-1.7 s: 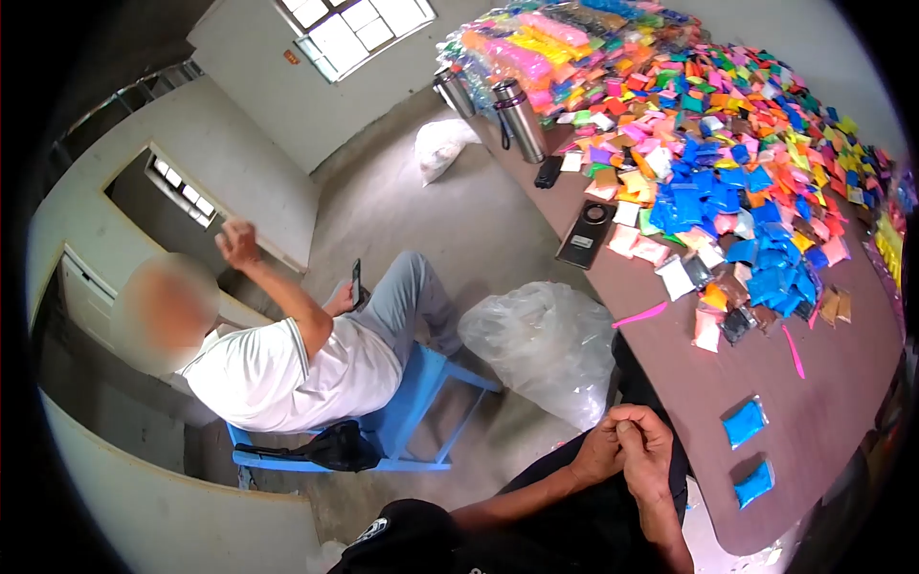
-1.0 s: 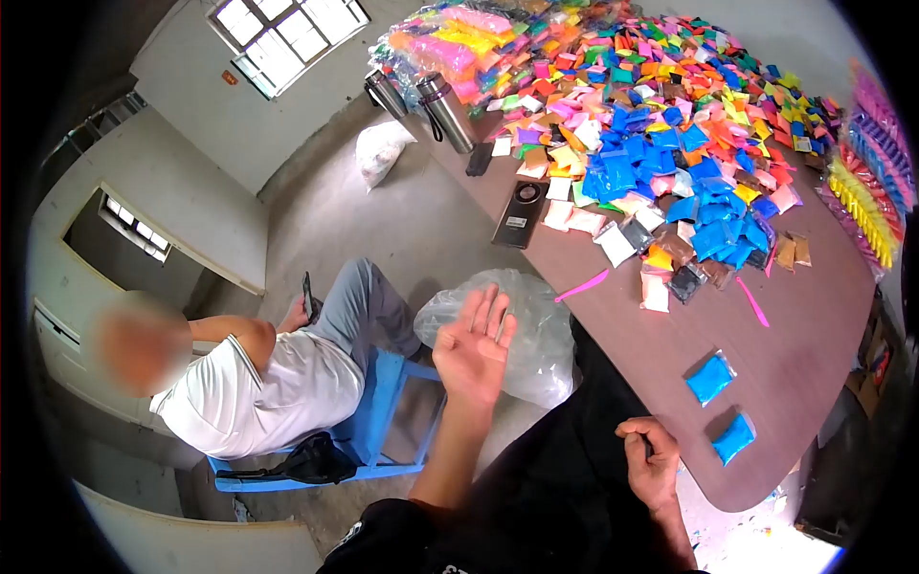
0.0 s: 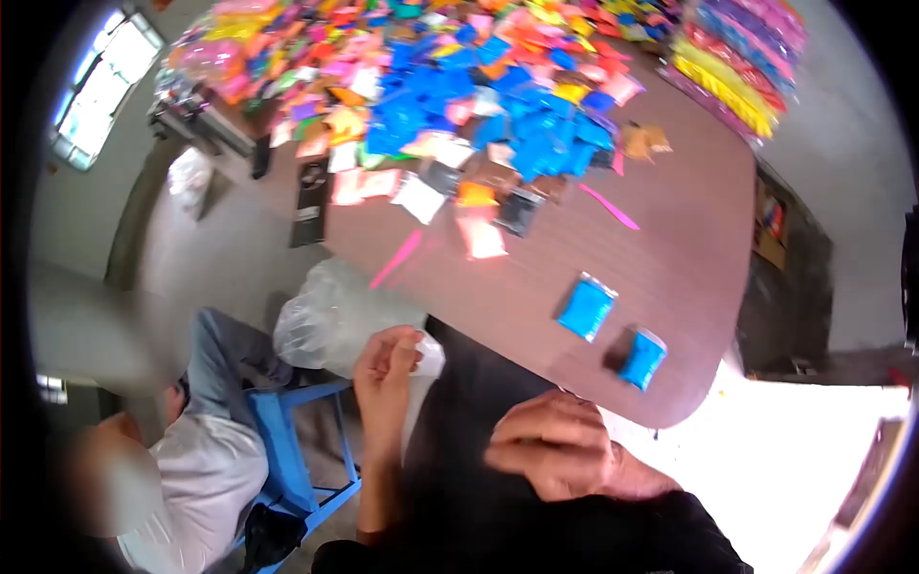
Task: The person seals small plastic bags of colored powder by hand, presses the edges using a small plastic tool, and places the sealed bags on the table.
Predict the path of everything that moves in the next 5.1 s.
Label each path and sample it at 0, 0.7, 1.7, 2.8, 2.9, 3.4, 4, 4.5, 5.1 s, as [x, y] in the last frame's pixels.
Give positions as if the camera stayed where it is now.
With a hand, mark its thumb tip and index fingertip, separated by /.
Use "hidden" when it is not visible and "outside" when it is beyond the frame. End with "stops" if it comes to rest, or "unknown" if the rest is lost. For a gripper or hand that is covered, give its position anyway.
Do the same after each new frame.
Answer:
small bag of blue powder: [642, 359] [642, 359] [641, 356] [638, 353] [639, 351] [624, 332] stops
left hand: [406, 339]/[411, 331] [488, 337]/[485, 325] [597, 341]/[597, 311] stops
right hand: [519, 450]/[498, 449] [678, 381]/[677, 376] [635, 383]/[643, 357] [639, 381]/[643, 354] [638, 383]/[642, 355] [626, 363]/[631, 334] [625, 362]/[633, 334] [626, 363]/[633, 332] [629, 362]/[636, 327]

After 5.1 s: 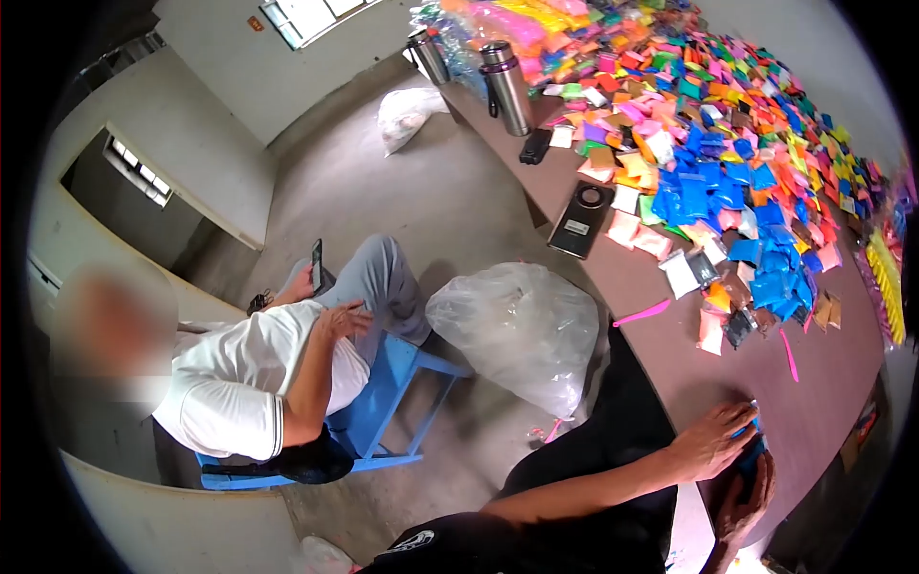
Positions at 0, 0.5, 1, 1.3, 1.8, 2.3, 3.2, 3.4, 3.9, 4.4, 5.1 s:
small bag of blue powder: [751, 458] [751, 457] [753, 458] [752, 461] [760, 462] [765, 465] [755, 454] [754, 453] [759, 444] stops
right hand: [743, 481]/[763, 456] [745, 479]/[763, 455] [746, 479]/[764, 456] [742, 484]/[764, 461] [749, 486]/[771, 465] [757, 487]/[777, 470] [749, 480]/[762, 463] [749, 479]/[761, 462] [735, 471]/[754, 450] [728, 467]/[755, 447] [722, 469]/[755, 449]

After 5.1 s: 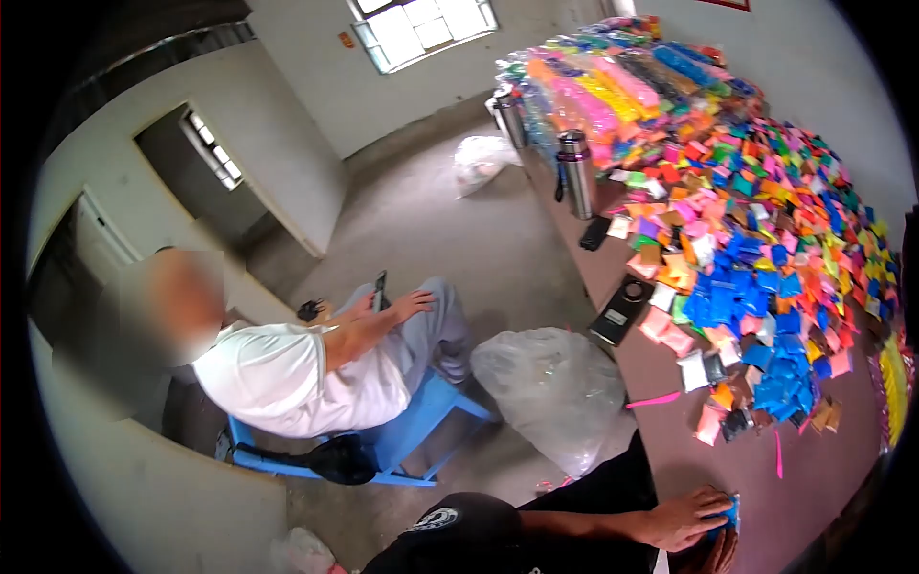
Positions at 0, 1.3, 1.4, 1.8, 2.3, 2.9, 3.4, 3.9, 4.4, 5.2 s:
small bag of blue powder: hidden hidden hidden hidden hidden hidden [783, 400] [769, 494] [754, 502] [710, 518]
left hand: [699, 534]/[723, 515] [701, 535]/[724, 517] [701, 535]/[723, 518] [700, 534]/[724, 517] [705, 530]/[731, 514] [755, 456]/[767, 434] [771, 417]/[775, 404] [765, 497]/[764, 491] [757, 494]/[757, 490] [713, 517]/[711, 512]
right hand: [690, 542]/[722, 531] [709, 544]/[723, 535] [707, 542]/[723, 533] [705, 547]/[729, 533] [707, 553]/[724, 535] [732, 555]/[746, 542] [787, 498]/[795, 484] [777, 496]/[779, 488] [760, 500]/[761, 495] [719, 515]/[722, 513]

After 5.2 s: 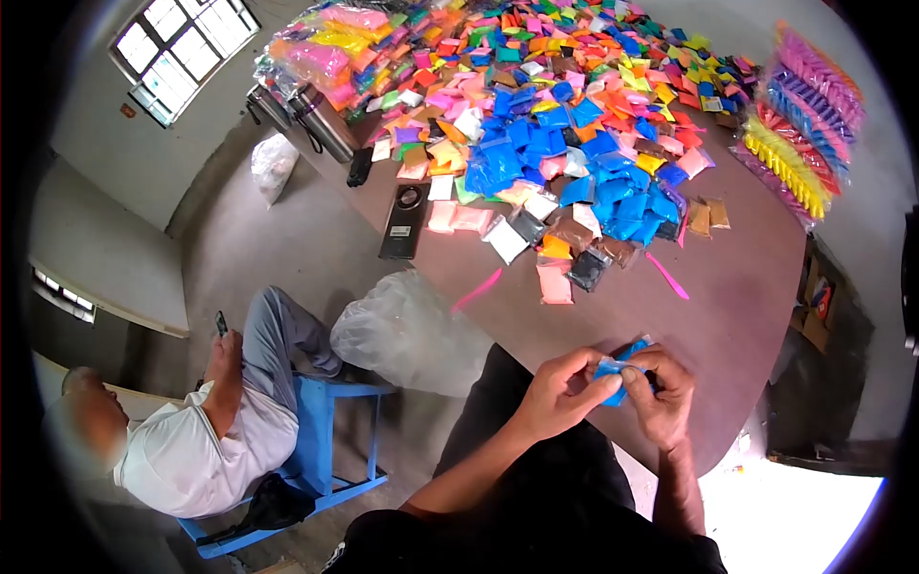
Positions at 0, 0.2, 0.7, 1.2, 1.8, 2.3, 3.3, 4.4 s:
small bag of blue powder: [610, 382] [578, 389] [537, 388] [536, 382] [535, 390] [537, 393] [534, 370] [587, 393]
left hand: [614, 379]/[609, 375] [587, 391]/[587, 384] [542, 396]/[544, 391] [529, 380]/[531, 376] [532, 383]/[534, 378] [536, 383]/[537, 376] [525, 379]/[525, 373] [576, 396]/[579, 386]
right hand: [621, 373]/[623, 369] [600, 386]/[599, 384] [560, 381]/[557, 382] [561, 369]/[558, 370] [557, 376]/[557, 376] [555, 383]/[557, 381] [554, 370]/[556, 362] [592, 400]/[598, 383]

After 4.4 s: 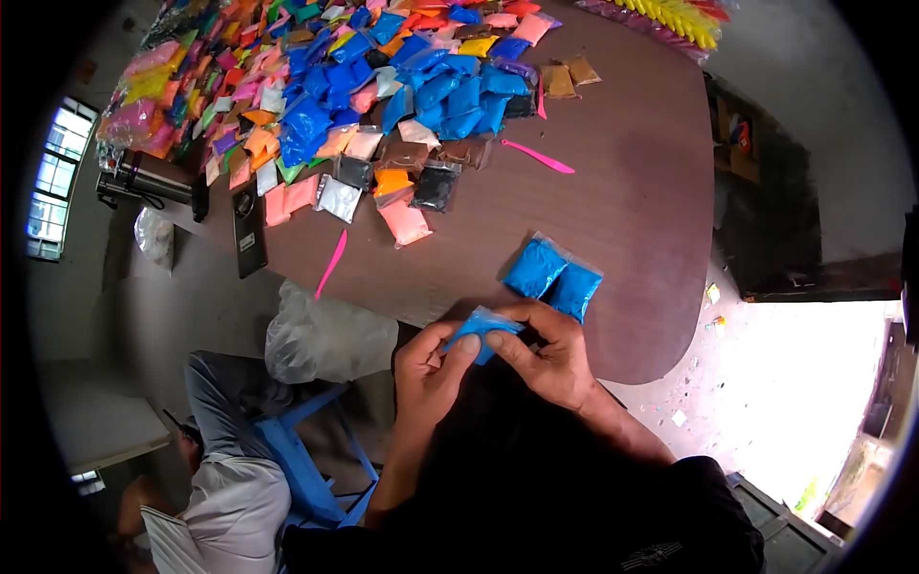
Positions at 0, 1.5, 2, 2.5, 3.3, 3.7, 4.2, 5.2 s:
small bag of blue powder: [534, 267] [534, 267] [534, 267] [539, 259] [538, 244] stops
small bag of blue powder: [574, 290] [586, 280] [581, 282] [578, 270] [582, 246] stops
small bag of blue powder: [482, 333] [482, 263] [501, 260] [498, 249] [501, 232] stops
left hand: [470, 342]/[472, 326] [479, 268]/[465, 244] [507, 275]/[486, 234] [509, 273]/[493, 237] [516, 270]/[508, 233] [503, 268]/[488, 236] [476, 266]/[466, 251] [451, 290]/[438, 267]
right hand: [490, 340]/[490, 316] [583, 314]/[585, 294] [572, 315]/[578, 293] [557, 298]/[556, 272] [565, 281]/[565, 253] [579, 272]/[578, 247] [547, 161]/[536, 147] [491, 245]/[495, 244]

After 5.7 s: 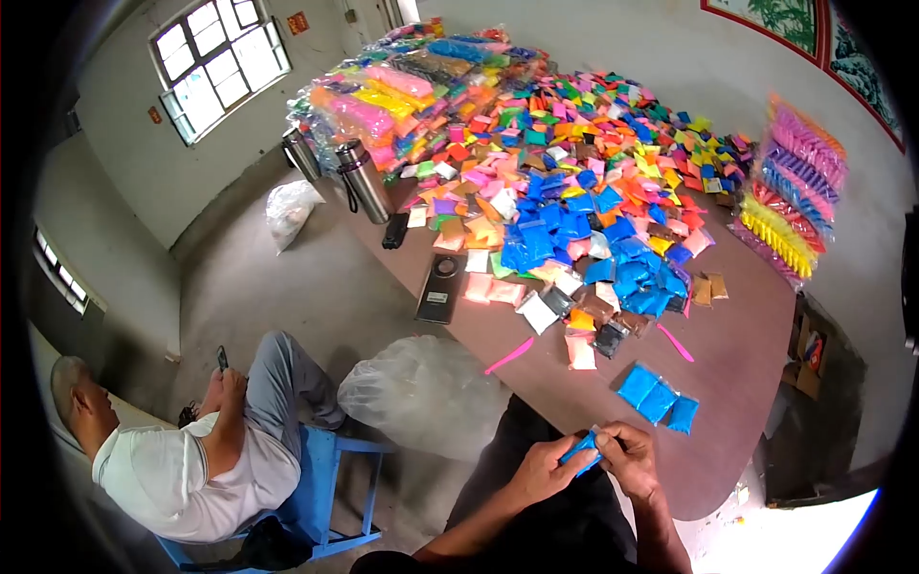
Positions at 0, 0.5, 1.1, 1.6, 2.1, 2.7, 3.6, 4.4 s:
small bag of blue powder: [582, 453] [585, 455] [582, 457] [579, 454] [575, 456] [579, 453] [576, 444] [590, 431]
left hand: [592, 453]/[587, 444] [586, 452]/[580, 452] [588, 458]/[580, 459] [581, 461]/[580, 463] [575, 457]/[578, 458] [573, 454]/[577, 448] [572, 431]/[568, 436] [579, 433]/[577, 427]
right hand: [598, 437]/[594, 441] [598, 441]/[593, 446] [596, 443]/[590, 451] [594, 447]/[587, 452] [588, 449]/[586, 451] [586, 451]/[584, 444] [586, 449]/[589, 430] [603, 431]/[603, 415]

